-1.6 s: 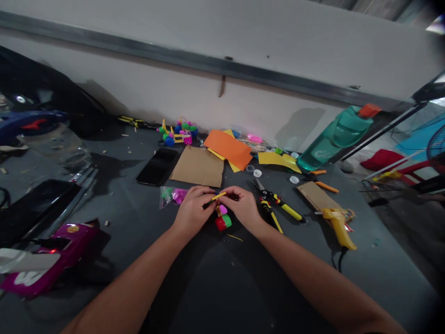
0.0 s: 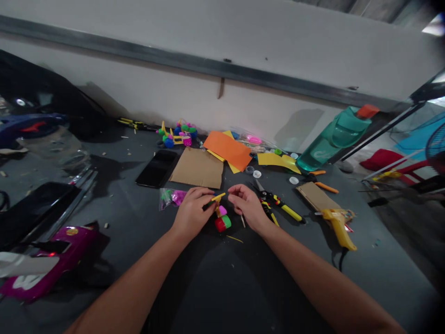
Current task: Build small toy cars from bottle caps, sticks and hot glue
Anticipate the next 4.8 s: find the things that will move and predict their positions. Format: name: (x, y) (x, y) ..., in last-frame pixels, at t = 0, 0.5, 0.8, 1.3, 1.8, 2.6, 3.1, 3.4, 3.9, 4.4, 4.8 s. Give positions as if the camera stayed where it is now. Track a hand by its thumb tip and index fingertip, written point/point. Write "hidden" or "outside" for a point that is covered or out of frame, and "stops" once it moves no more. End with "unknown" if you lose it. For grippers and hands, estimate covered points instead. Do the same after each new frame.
toy car with bottle-cap wheels and yellow sticks: (218, 211) (219, 212) (219, 211) (218, 211) (216, 207) (212, 157) (199, 159) stops
clear bag of pink and green clay: (173, 197) (173, 197) (173, 197) (173, 197) (173, 197) (173, 197) (173, 197) (173, 197) (175, 197) (218, 208) (220, 206)
left hand: (217, 202)/(220, 200) (215, 202)/(220, 198) (216, 202)/(220, 199) (216, 201)/(219, 199) (213, 199)/(213, 197) (208, 207)/(218, 200) (209, 207)/(217, 202) (209, 206)/(218, 202) (168, 199)/(183, 191) (212, 208)/(217, 209) (221, 211)/(222, 207)
right hand: (229, 198)/(229, 194) (228, 199)/(220, 201) (228, 199)/(222, 202) (229, 203)/(220, 201) (215, 228)/(225, 212) (221, 168)/(222, 163) (210, 165)/(206, 157) (229, 170)/(226, 157) (255, 215)/(247, 204) (229, 213)/(220, 207) (231, 213)/(226, 207)

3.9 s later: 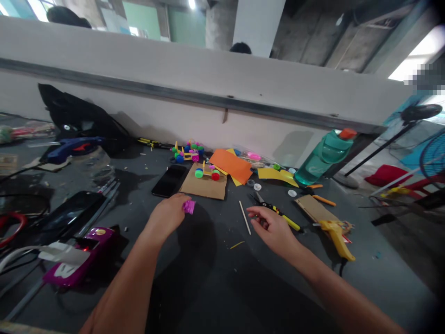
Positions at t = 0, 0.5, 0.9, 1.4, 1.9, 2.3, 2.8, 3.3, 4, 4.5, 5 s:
clear bag of pink and green clay: (186, 206) (223, 216) (225, 214) (224, 216) (219, 208) (218, 207) stops
small lump of pink clay: hidden hidden hidden hidden (239, 208) (236, 210) (232, 219) (230, 217) (233, 217) (232, 213) (231, 217)
left hand: (181, 206)/(193, 200) (219, 215)/(222, 217) (226, 218)/(227, 214) (221, 218)/(226, 212) (214, 210)/(219, 202) (209, 208)/(220, 196) (235, 215)/(235, 224) (233, 212)/(233, 228) (234, 214)/(234, 225) stops
right hand: (255, 221)/(248, 211) (233, 220)/(225, 215) (235, 220)/(231, 215) (234, 221)/(230, 216) (239, 209)/(236, 205) (234, 212)/(235, 210) (230, 226)/(229, 215) (232, 224)/(226, 213) (235, 219)/(229, 214) (237, 216)/(227, 206) (234, 220)/(226, 212)

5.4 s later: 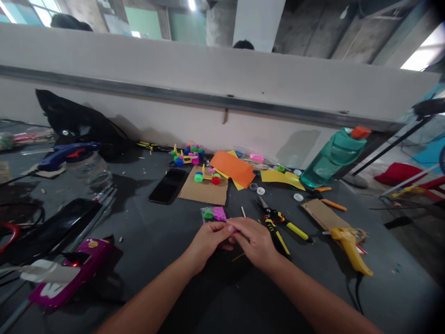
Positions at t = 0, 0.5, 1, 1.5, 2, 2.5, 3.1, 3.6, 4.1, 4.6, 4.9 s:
clear bag of pink and green clay: (214, 214) (214, 214) (214, 214) (214, 214) (214, 214) (214, 214) (214, 214) (217, 217) (218, 215) (210, 205) (198, 201)
small lump of pink clay: (232, 228) (231, 226) (232, 226) (234, 229) (235, 233) (241, 225) (233, 219) (228, 217) (223, 211) (216, 205) (211, 200)
left hand: (235, 227)/(238, 233) (232, 224)/(237, 228) (232, 223)/(237, 227) (234, 225)/(234, 233) (232, 232)/(232, 239) (227, 222)/(228, 215) (222, 225)/(225, 217) (212, 215)/(218, 212) (211, 216)/(219, 216) (201, 211)/(209, 197) (193, 205)/(198, 197)
right hand: (235, 233)/(227, 223) (233, 230)/(225, 218) (231, 230)/(226, 219) (234, 231)/(231, 227) (237, 234)/(235, 238) (241, 227)/(236, 222) (232, 222)/(228, 222) (225, 219)/(226, 215) (222, 213)/(222, 207) (212, 203)/(210, 204) (208, 205)/(205, 204)

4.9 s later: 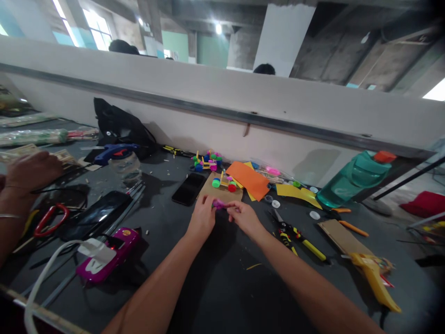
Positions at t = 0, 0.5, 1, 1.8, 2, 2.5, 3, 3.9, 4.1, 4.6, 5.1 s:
small lump of pink clay: (230, 206) (251, 223) (249, 225) (245, 229) stops
left hand: (213, 208)/(218, 201) (234, 226)/(243, 217) (250, 226)/(249, 236) (249, 226)/(249, 237) (248, 225)/(247, 238) (246, 225)/(247, 238) (247, 225)/(248, 239) (248, 226)/(247, 238) (251, 231)/(248, 237) stops
right hand: (228, 210)/(224, 209) (248, 223)/(246, 223) (244, 233)/(237, 220) (246, 233)/(239, 223) (247, 231)/(240, 225) (247, 231)/(240, 226) (247, 231)/(240, 226) (244, 236)/(241, 226) (246, 232)/(245, 231) stops

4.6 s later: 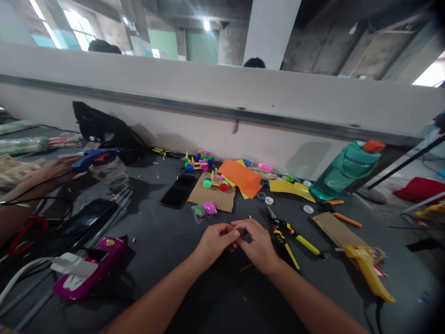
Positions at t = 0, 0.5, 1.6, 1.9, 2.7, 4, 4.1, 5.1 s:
left hand: (241, 231)/(239, 238) (241, 232)/(239, 238) (238, 228)/(239, 235) (236, 228)/(238, 230) (237, 229)/(238, 233) (233, 224)/(236, 228) (233, 224)/(236, 228) (237, 225)/(235, 231)
right hand: (237, 234)/(234, 231) (236, 235)/(234, 232) (236, 233)/(232, 229) (233, 234)/(230, 227) (233, 234)/(229, 227) (234, 229)/(229, 224) stops

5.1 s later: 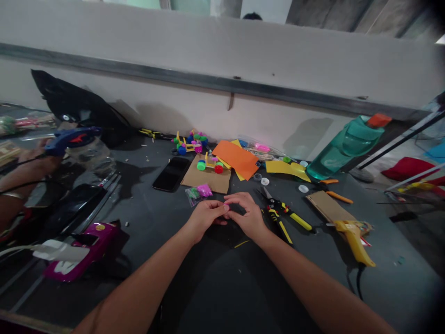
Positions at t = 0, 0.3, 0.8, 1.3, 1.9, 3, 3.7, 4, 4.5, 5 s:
small lump of pink clay: (227, 207) (227, 207) (227, 205) (228, 205) (229, 205) (228, 207) (229, 205) (229, 202) (230, 198) (237, 192)
left hand: (231, 206)/(230, 212) (231, 206)/(231, 209) (227, 203)/(230, 207) (228, 204)/(231, 206) (230, 205)/(230, 208) (231, 208)/(231, 211) (229, 204)/(229, 209) (229, 200)/(230, 205) (228, 197)/(230, 203) (237, 187)/(239, 194)
right hand: (226, 211)/(225, 204) (226, 210)/(223, 203) (228, 208)/(225, 202) (231, 205)/(226, 203) (229, 207)/(227, 202) (232, 205)/(228, 203) (227, 209)/(225, 200) (228, 205)/(224, 199) (232, 201)/(229, 196) (239, 195)/(237, 190)

